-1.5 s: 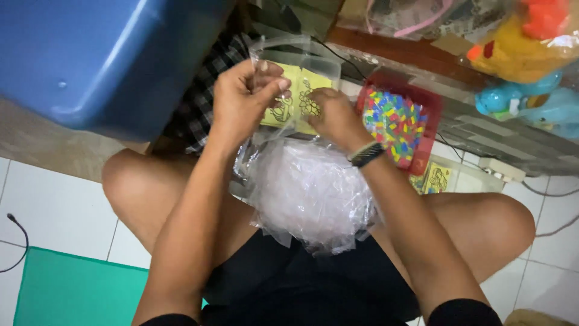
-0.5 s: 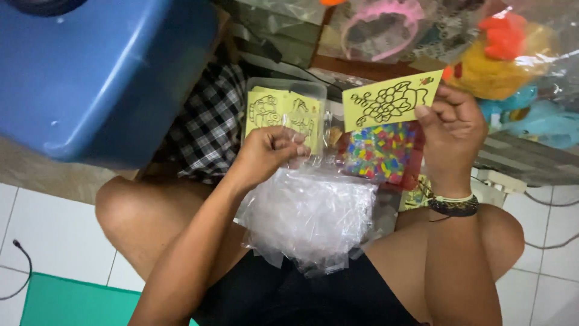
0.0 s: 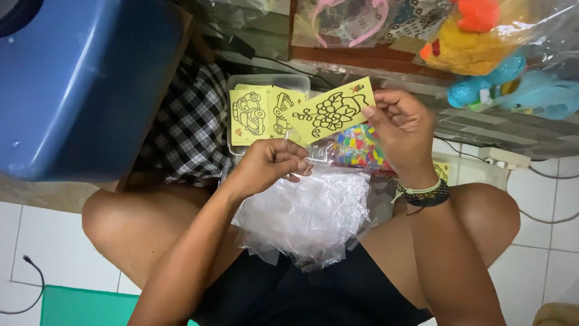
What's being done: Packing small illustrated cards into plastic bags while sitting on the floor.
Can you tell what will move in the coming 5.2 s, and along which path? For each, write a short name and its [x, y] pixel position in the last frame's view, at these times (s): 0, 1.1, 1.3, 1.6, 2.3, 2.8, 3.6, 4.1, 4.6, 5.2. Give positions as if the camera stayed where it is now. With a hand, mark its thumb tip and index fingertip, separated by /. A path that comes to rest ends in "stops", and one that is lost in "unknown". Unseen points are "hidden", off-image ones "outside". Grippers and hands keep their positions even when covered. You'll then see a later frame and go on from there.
clear plastic bag: [318, 156] [305, 158] [302, 159] [297, 168] [294, 137] [284, 131] [306, 148] [309, 147] [276, 114] [282, 116]
yellow flower card: [333, 110] [310, 149] [302, 161] [295, 174] [289, 150] [280, 145] [302, 155] [306, 152] [275, 126] [279, 128]
strip of colored sand packets: hidden hidden hidden hidden hidden hidden [341, 121] [315, 143] [284, 128] [287, 131]
left hand: [303, 166]/[305, 155] [303, 162]/[303, 155] [303, 162]/[304, 153] [303, 157]/[307, 142] [289, 147]/[290, 136] [283, 141]/[277, 133] [296, 156]/[298, 146] [303, 155]/[304, 145] [277, 124]/[272, 118] [283, 126]/[278, 122]
right hand: [365, 110]/[368, 97] [327, 137]/[329, 125] [315, 154]/[313, 138] [316, 161]/[314, 150] [366, 106]/[362, 98] [363, 140]/[364, 139] [338, 117]/[338, 112] [324, 137]/[324, 120] [329, 127]/[328, 115] [328, 125]/[332, 118]

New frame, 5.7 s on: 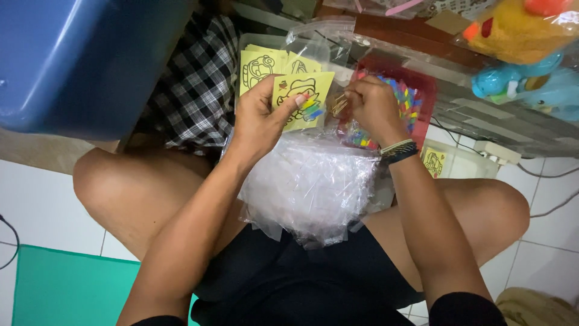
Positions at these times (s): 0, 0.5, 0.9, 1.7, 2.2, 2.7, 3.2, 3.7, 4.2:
clear plastic bag: [306, 89] [308, 92] [329, 114] [327, 115] [337, 130] [327, 126] [320, 127] [324, 117] [379, 101]
yellow flower card: [301, 101] [303, 105] [324, 119] [323, 123] [336, 135] [326, 129] [320, 127] [324, 117] [378, 101]
strip of colored sand packets: [309, 106] [309, 110] [327, 127] [323, 133] [336, 141] [324, 140] [319, 136] [326, 130] [390, 121]
thin wooden stick: hidden [362, 87] [377, 83] hidden hidden hidden hidden hidden hidden
left hand: [304, 99]/[300, 95] [304, 102]/[299, 99] [321, 121]/[318, 112] [323, 124]/[324, 116] [322, 117]/[327, 115] [316, 121]/[324, 103] [304, 114]/[305, 109] [306, 108]/[305, 107] [300, 134]/[307, 117]
right hand: [348, 96]/[347, 96] [370, 84]/[371, 80] [390, 89]/[403, 82] [365, 104]/[396, 52] [361, 110]/[359, 118] [355, 100]/[362, 77] [346, 112]/[349, 108] [346, 115]/[354, 101] [412, 103]/[422, 95]

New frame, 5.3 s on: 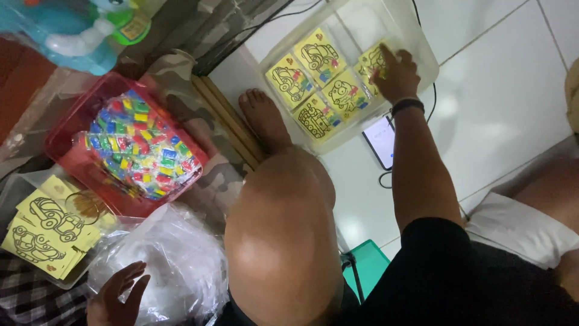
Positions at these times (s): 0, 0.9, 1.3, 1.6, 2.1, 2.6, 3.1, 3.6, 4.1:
left hand: [149, 282]/[140, 268] [160, 268]/[145, 249] [128, 315]/[116, 296] outside outside outside outside outside outside
right hand: [376, 74]/[382, 45] [322, 57]/[311, 46] outside outside outside outside outside outside outside

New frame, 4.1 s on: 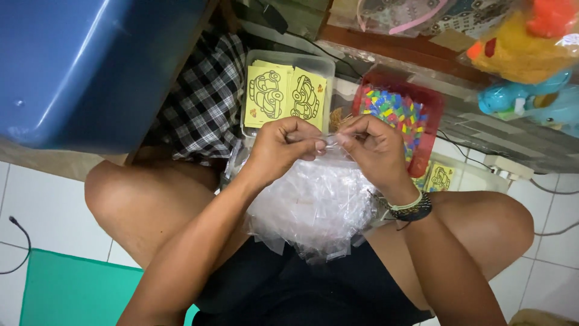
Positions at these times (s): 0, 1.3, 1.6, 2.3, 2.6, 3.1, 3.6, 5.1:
clear plastic bag: [327, 154] [322, 152] [287, 96] [211, 76] [211, 66] [204, 70] [205, 74] [332, 145]
yellow car card: [307, 98] [307, 98] [307, 98] [307, 98] [279, 98] [277, 107] [276, 97] [361, 90]
left hand: [321, 145]/[318, 133] [314, 150]/[322, 135] [267, 107]/[272, 97] [204, 92]/[207, 75] [203, 91]/[206, 72] [202, 87]/[205, 74] [204, 89]/[207, 77] [310, 148]/[316, 136]
right hand: [337, 140]/[342, 136] [332, 147]/[336, 144] [532, 157]/[542, 165] [261, 132]/[264, 103] [258, 130]/[256, 112] [277, 101]/[280, 102] [259, 133]/[257, 123] [394, 95]/[404, 92]

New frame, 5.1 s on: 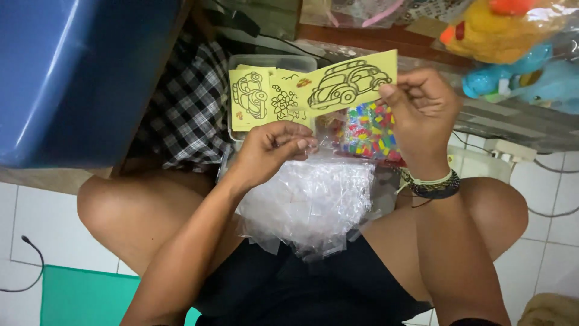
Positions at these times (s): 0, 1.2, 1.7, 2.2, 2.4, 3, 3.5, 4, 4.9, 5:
clear plastic bag: [326, 138] [315, 142] [306, 142] [313, 142] [290, 121] [274, 119] [282, 119] [297, 136] [303, 143] [304, 142]
yellow car card: [351, 83] [322, 125] [307, 146] [308, 151] [284, 136] [276, 132] [280, 132] [287, 144] [303, 151] [305, 150]
strip of colored sand packets: hidden hidden hidden hidden hidden hidden [364, 106] [347, 108] [320, 127] [312, 132]
left hand: [304, 142]/[309, 130] [305, 145]/[308, 141] [303, 143]/[307, 138] [299, 153]/[301, 145] [279, 138]/[282, 132] [270, 131]/[266, 131] [274, 133]/[273, 132] [286, 148]/[285, 145] [295, 155]/[293, 151] [296, 154]/[294, 150]
right hand: [382, 84]/[391, 81] [344, 112]/[344, 102] [319, 140]/[319, 126] [330, 126]/[330, 120] [360, 99]/[357, 94] [343, 132]/[344, 131] [379, 108]/[372, 90] [345, 109]/[352, 99] [319, 125]/[314, 112] [316, 127]/[311, 110]

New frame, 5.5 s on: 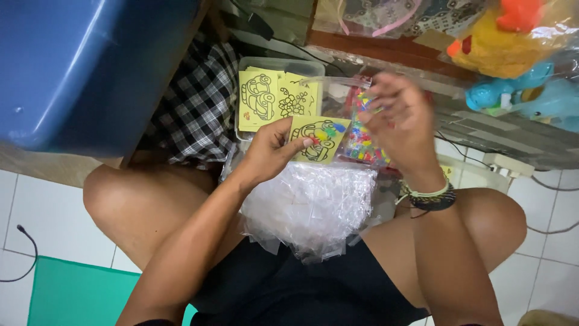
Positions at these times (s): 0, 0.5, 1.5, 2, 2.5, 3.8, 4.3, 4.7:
clear plastic bag: [322, 129] [292, 102] [292, 115] [291, 119] [291, 119] [304, 154] [299, 153] [296, 155]
yellow car card: [318, 139] [290, 115] [294, 126] [290, 128] [291, 128] [302, 162] [300, 162] [295, 164]
strip of colored sand packets: [326, 134] [307, 126] [313, 134] [308, 137] [309, 136] [307, 168] stops
thin wooden stick: hidden hidden hidden hidden [340, 124] [319, 140] [317, 138] hidden
left hand: [310, 144]/[312, 136] [273, 120]/[274, 109] [276, 122]/[281, 91] [276, 112]/[283, 98] [276, 116]/[284, 99] [300, 149]/[311, 138] [301, 140]/[312, 136] [299, 137]/[310, 130]
right hand: [360, 113]/[382, 79] [355, 95]/[353, 88] [334, 115]/[335, 114] [333, 113]/[337, 113] [347, 109]/[348, 112] [321, 126]/[326, 128] [323, 123]/[325, 128] [297, 149]/[302, 141]

